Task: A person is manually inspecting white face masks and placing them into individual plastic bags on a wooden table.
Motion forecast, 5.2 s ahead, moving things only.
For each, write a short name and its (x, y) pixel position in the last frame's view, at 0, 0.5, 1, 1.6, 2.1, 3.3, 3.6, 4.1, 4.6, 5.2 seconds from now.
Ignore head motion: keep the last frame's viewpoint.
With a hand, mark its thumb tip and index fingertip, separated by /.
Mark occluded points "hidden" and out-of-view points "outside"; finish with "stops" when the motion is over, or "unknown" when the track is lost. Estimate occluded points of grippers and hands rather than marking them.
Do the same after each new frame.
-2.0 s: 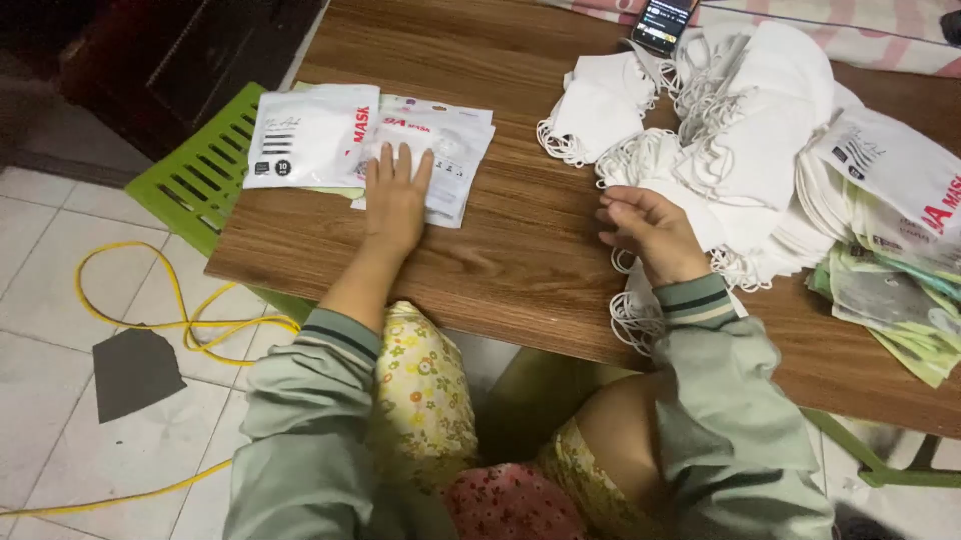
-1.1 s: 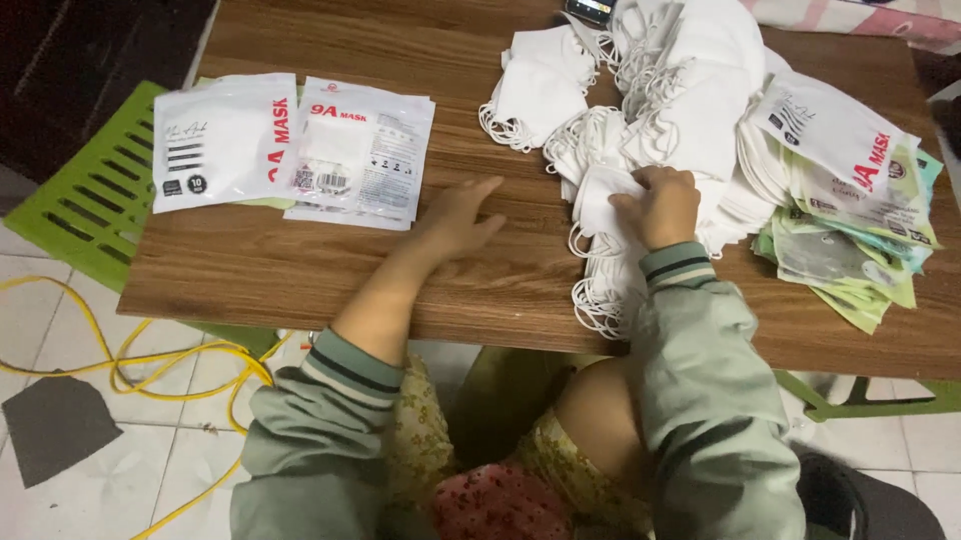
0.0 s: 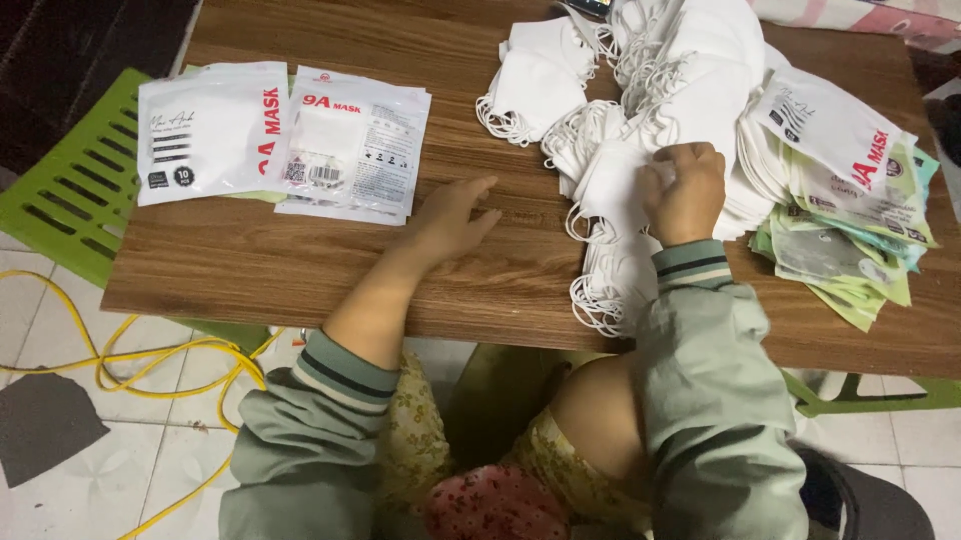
stack of white face masks: (613, 186) (613, 186) (613, 186) (614, 179) (526, 215) (504, 195) (490, 178) (520, 224) (527, 230) (509, 212)
white face mask: hidden hidden hidden hidden (636, 176) (606, 179) (562, 212) (535, 228) hidden hidden
left hand: (495, 212)/(493, 180) (494, 213)/(494, 180) (496, 216)/(494, 183) (507, 197)/(495, 169) (503, 185)/(516, 178) (480, 166)/(491, 164) (464, 159)/(478, 155) (505, 179)/(519, 187) (513, 180)/(522, 188) (461, 161)/(481, 171)
right hand: (652, 171)/(660, 159) (619, 188)/(639, 160) (618, 192)/(635, 160) (629, 165)/(646, 154) (544, 196)/(560, 175) (625, 160)/(637, 145) (578, 183)/(587, 161) (543, 198)/(548, 179) (538, 200)/(544, 183) (528, 220)/(536, 186)

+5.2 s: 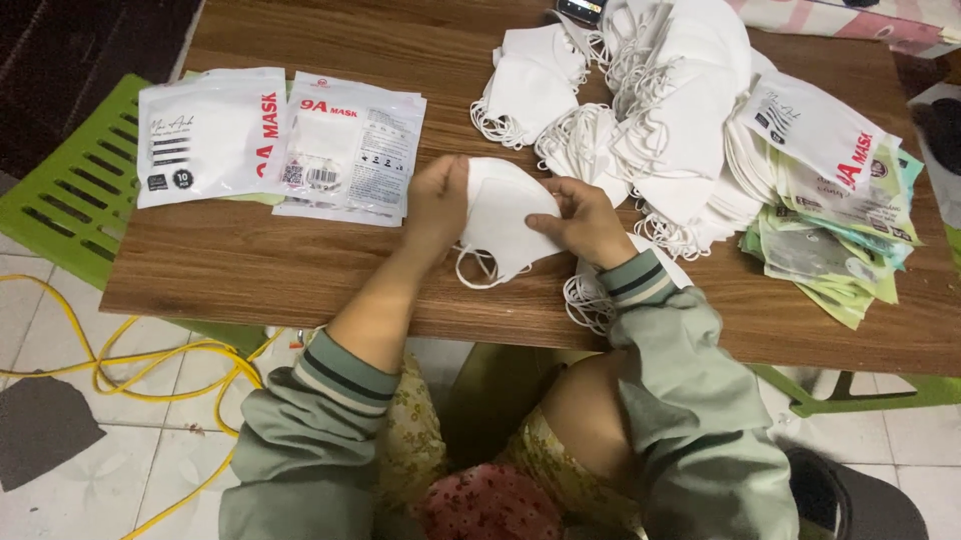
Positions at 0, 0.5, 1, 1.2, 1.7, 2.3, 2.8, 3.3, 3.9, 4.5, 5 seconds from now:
stack of white face masks: (503, 214) (478, 195) (513, 218) (509, 204) (517, 209) (508, 206) (505, 204) (507, 205) (506, 208) (507, 211) (481, 201)
small pile of white face masks: (595, 293) (595, 293) (595, 293) (595, 293) (595, 293) (607, 284) (607, 234) (628, 218) stops
white face mask: hidden hidden hidden hidden hidden hidden hidden hidden (564, 229) (532, 226) (547, 195)
left hand: (456, 164)/(476, 174) (447, 157)/(464, 172) (496, 183)/(499, 173) (481, 171)/(487, 158) (488, 199)/(508, 188) (475, 187)/(494, 176) (474, 185)/(495, 175) (484, 189)/(498, 178) (510, 185)/(507, 182) (512, 194)/(516, 189) (473, 154)/(484, 174)
right hand: (522, 222)/(529, 189) (559, 196)/(561, 187) (536, 198)/(542, 191) (535, 189)/(562, 141) (572, 189)/(580, 170) (600, 266)/(618, 238) (621, 211)/(642, 173) (636, 198)/(643, 184) (549, 203)/(550, 186) (534, 207)/(543, 174) (570, 183)/(576, 173)

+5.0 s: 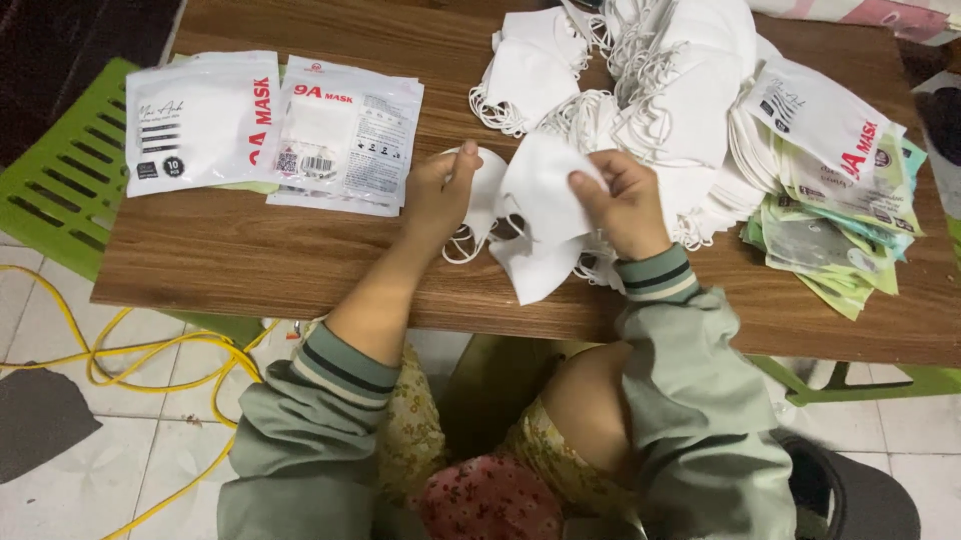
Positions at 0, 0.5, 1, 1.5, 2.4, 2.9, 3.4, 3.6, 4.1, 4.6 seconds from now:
stack of white face masks: (480, 192) (512, 213) (464, 155) (471, 164) (491, 203) (521, 229) (520, 233) (511, 218) (496, 196) (498, 198)
white face mask: (548, 186) (521, 216) hidden hidden hidden hidden hidden hidden hidden hidden
white face mask: (536, 267) (536, 267) (536, 267) (521, 259) (536, 230) (528, 234) hidden hidden hidden hidden
left hand: (472, 144)/(483, 164) (512, 180)/(507, 202) (446, 131)/(458, 145) (457, 137)/(468, 150) (496, 179)/(495, 189) (502, 182)/(506, 209) (512, 189)/(516, 208) (498, 179)/(498, 194) (478, 166)/(485, 174) (479, 166)/(486, 177)
right hand: (571, 174)/(577, 163) (530, 199)/(533, 196) (559, 256)/(577, 257) (558, 250)/(566, 247) (558, 193)/(553, 187) (545, 194)/(541, 191) (538, 191)/(533, 186) (541, 195)/(544, 188) (597, 230)/(648, 167) (648, 199)/(662, 159)

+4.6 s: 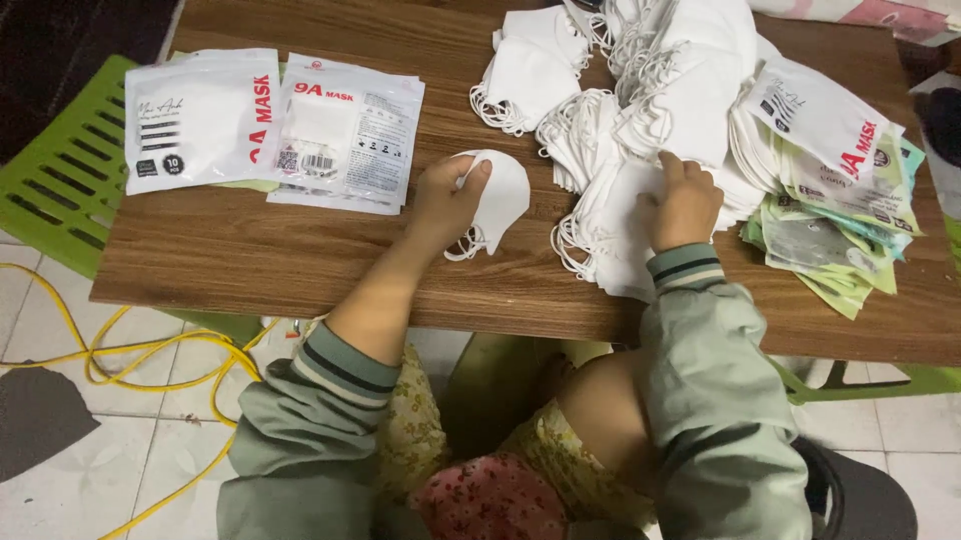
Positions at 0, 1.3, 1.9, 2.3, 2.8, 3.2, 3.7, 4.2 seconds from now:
stack of white face masks: (500, 195) (524, 231) (503, 194) (502, 192) (494, 185) (513, 216) (523, 222) (507, 193)
white face mask: hidden hidden hidden (626, 197) (581, 189) (533, 223) hidden hidden
left hand: (481, 163)/(488, 174) (519, 188)/(523, 203) (484, 164)/(491, 173) (484, 163)/(489, 171) (477, 157)/(484, 170) (506, 174)/(511, 192) (516, 184)/(520, 188) (487, 165)/(491, 166)
right hand: (649, 197)/(663, 157) (535, 198)/(542, 183) (629, 216)/(659, 179) (660, 192)/(666, 180) (624, 164)/(629, 151) (549, 196)/(554, 187) (543, 198)/(546, 191) (628, 201)/(654, 169)

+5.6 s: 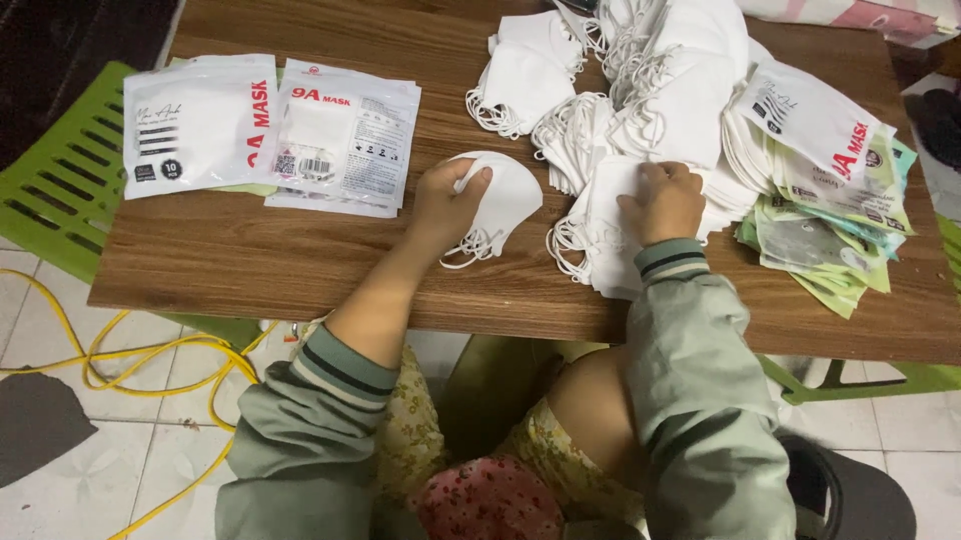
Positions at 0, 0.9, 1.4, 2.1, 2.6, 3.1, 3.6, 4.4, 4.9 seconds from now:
stack of white face masks: (505, 197) (504, 197) (502, 196) (494, 194) (511, 211) (514, 216) (507, 200) (489, 201) (500, 205)
white face mask: hidden hidden (610, 203) (586, 179) (526, 212) hidden hidden hidden hidden
white face mask: hidden hidden hidden hidden hidden hidden (614, 199) (554, 193) hidden
left hand: (485, 167)/(490, 170) (485, 167)/(492, 171) (484, 168)/(490, 173) (477, 165)/(483, 169) (493, 169)/(501, 167) (508, 187)/(504, 176) (485, 174)/(489, 167) stops
right hand: (630, 201)/(643, 172) (626, 200)/(640, 185) (629, 201)/(643, 186) (611, 165)/(629, 148) (543, 193)/(550, 173) (540, 194)/(549, 172) (618, 214)/(650, 174) (578, 177)/(587, 165) (563, 194)/(543, 152)

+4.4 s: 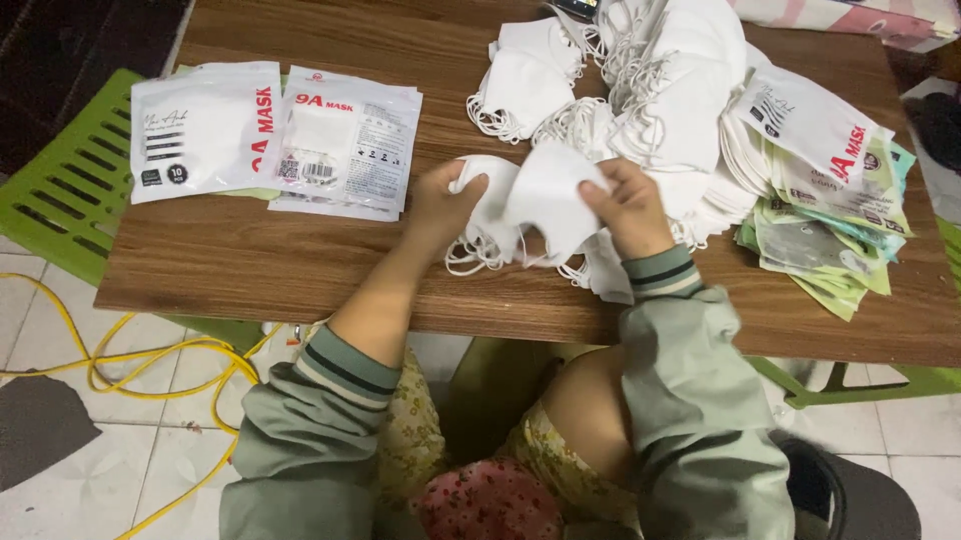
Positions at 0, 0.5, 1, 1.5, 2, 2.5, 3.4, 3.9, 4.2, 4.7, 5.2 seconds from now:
stack of white face masks: (490, 204) (500, 209) (503, 215) (504, 198) (508, 204) (510, 214) (507, 244) (495, 212) stops
left hand: (484, 175)/(484, 171) (479, 174)/(473, 167) (469, 155)/(482, 168) (458, 148)/(479, 180) (492, 152)/(487, 167) (461, 135)/(458, 136) (525, 176)/(518, 189) (483, 149)/(510, 184) (482, 138)/(518, 174) (487, 136)/(526, 170) (491, 131)/(528, 164)
right hand: (577, 181)/(586, 169) (562, 197)/(543, 156) (512, 218)/(518, 199) (503, 217)/(513, 187) (506, 227)/(512, 198) (524, 231)/(527, 199) (515, 226)/(525, 159) (528, 216)/(531, 150) (525, 214)/(533, 148) (522, 202)/(515, 196) (516, 199)/(512, 197)

